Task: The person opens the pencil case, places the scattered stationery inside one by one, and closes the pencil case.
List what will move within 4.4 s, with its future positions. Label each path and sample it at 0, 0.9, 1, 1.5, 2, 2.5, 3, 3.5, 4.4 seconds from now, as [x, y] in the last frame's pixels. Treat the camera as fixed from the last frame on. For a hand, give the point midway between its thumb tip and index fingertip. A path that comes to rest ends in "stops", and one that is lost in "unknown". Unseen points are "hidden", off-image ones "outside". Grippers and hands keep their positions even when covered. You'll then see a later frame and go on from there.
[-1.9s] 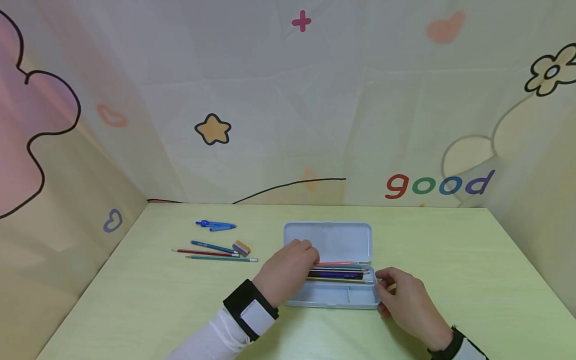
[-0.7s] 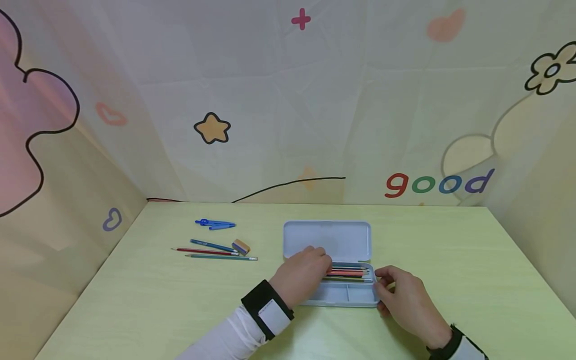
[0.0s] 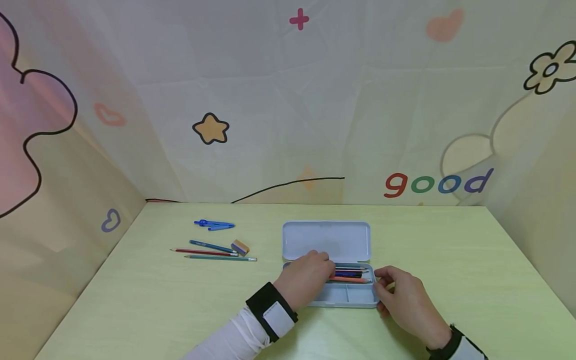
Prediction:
left hand: [329, 271] [330, 273] [329, 274] [329, 273] [322, 267] [306, 257] [279, 248] [250, 248] [222, 253]

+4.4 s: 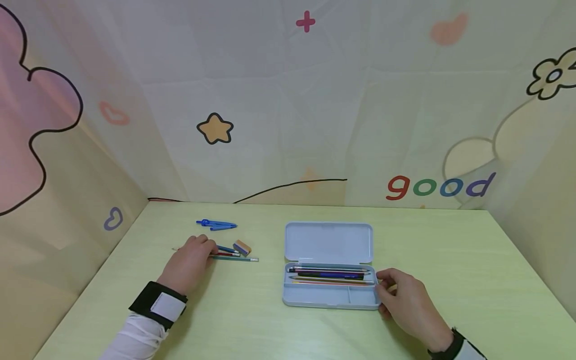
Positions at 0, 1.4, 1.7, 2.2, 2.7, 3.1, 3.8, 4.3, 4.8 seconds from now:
light teal pencil with white eraser tip: [223, 258] [223, 261] [223, 263] [225, 264] [230, 263] [236, 262] [249, 261] [264, 262] [275, 263]
left hand: [224, 253] [221, 257] [222, 258] [222, 259] [226, 258] [232, 258] [244, 259] [254, 260] [264, 259]

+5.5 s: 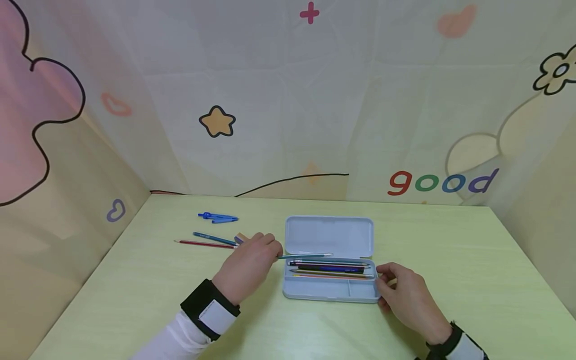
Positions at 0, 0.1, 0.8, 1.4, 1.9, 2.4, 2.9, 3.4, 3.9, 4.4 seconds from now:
light teal pencil with white eraser tip: [293, 257] [297, 257] [313, 257] [325, 258] [332, 261] [334, 264] [335, 270] [335, 274] stops
left hand: [281, 254] [284, 254] [296, 252] [308, 252] [315, 254] [320, 259] [321, 263] stops

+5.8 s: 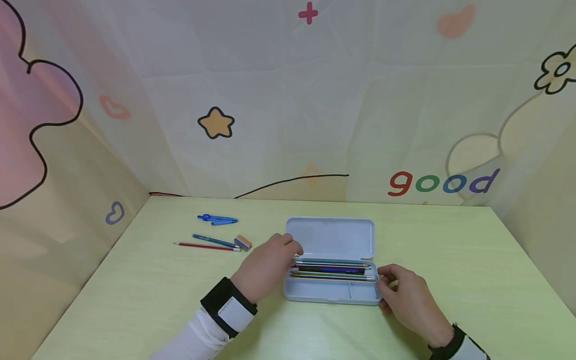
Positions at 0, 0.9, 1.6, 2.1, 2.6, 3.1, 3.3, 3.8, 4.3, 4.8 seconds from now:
orange and blue eraser: [243, 242] [243, 242] [246, 244] [246, 244] [250, 242] [257, 243] [260, 244] [264, 246] [269, 250] [277, 254]
left hand: [300, 254] [257, 237] [255, 240] [255, 242] [258, 240] [266, 241] [268, 242] [272, 246] [278, 250] [285, 253]

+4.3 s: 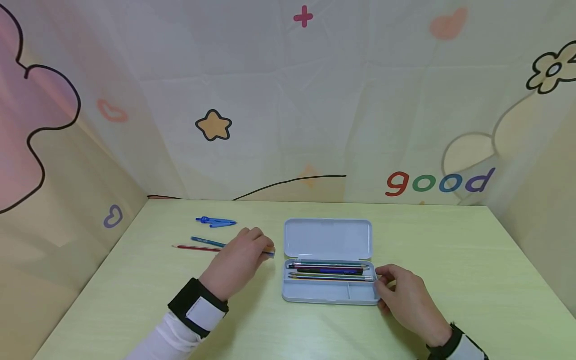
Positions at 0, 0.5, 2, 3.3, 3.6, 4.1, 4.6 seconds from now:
orange and blue eraser: [267, 251] [275, 255] [311, 265] [336, 269] [341, 270] [348, 273] [354, 275]
left hand: [276, 251] [283, 255] [316, 264] [340, 267] [345, 268] [350, 272] [355, 275]

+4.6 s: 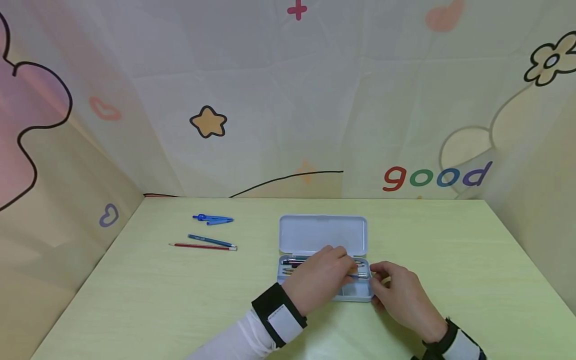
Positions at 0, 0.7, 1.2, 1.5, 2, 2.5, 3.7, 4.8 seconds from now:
orange and blue eraser: [351, 271] [358, 276] [361, 282] [361, 285] [363, 289] [364, 290] [358, 289] [358, 289]
left hand: [352, 271] [359, 276] [362, 280] [362, 280] [363, 281] [363, 280] [361, 277] [309, 255]

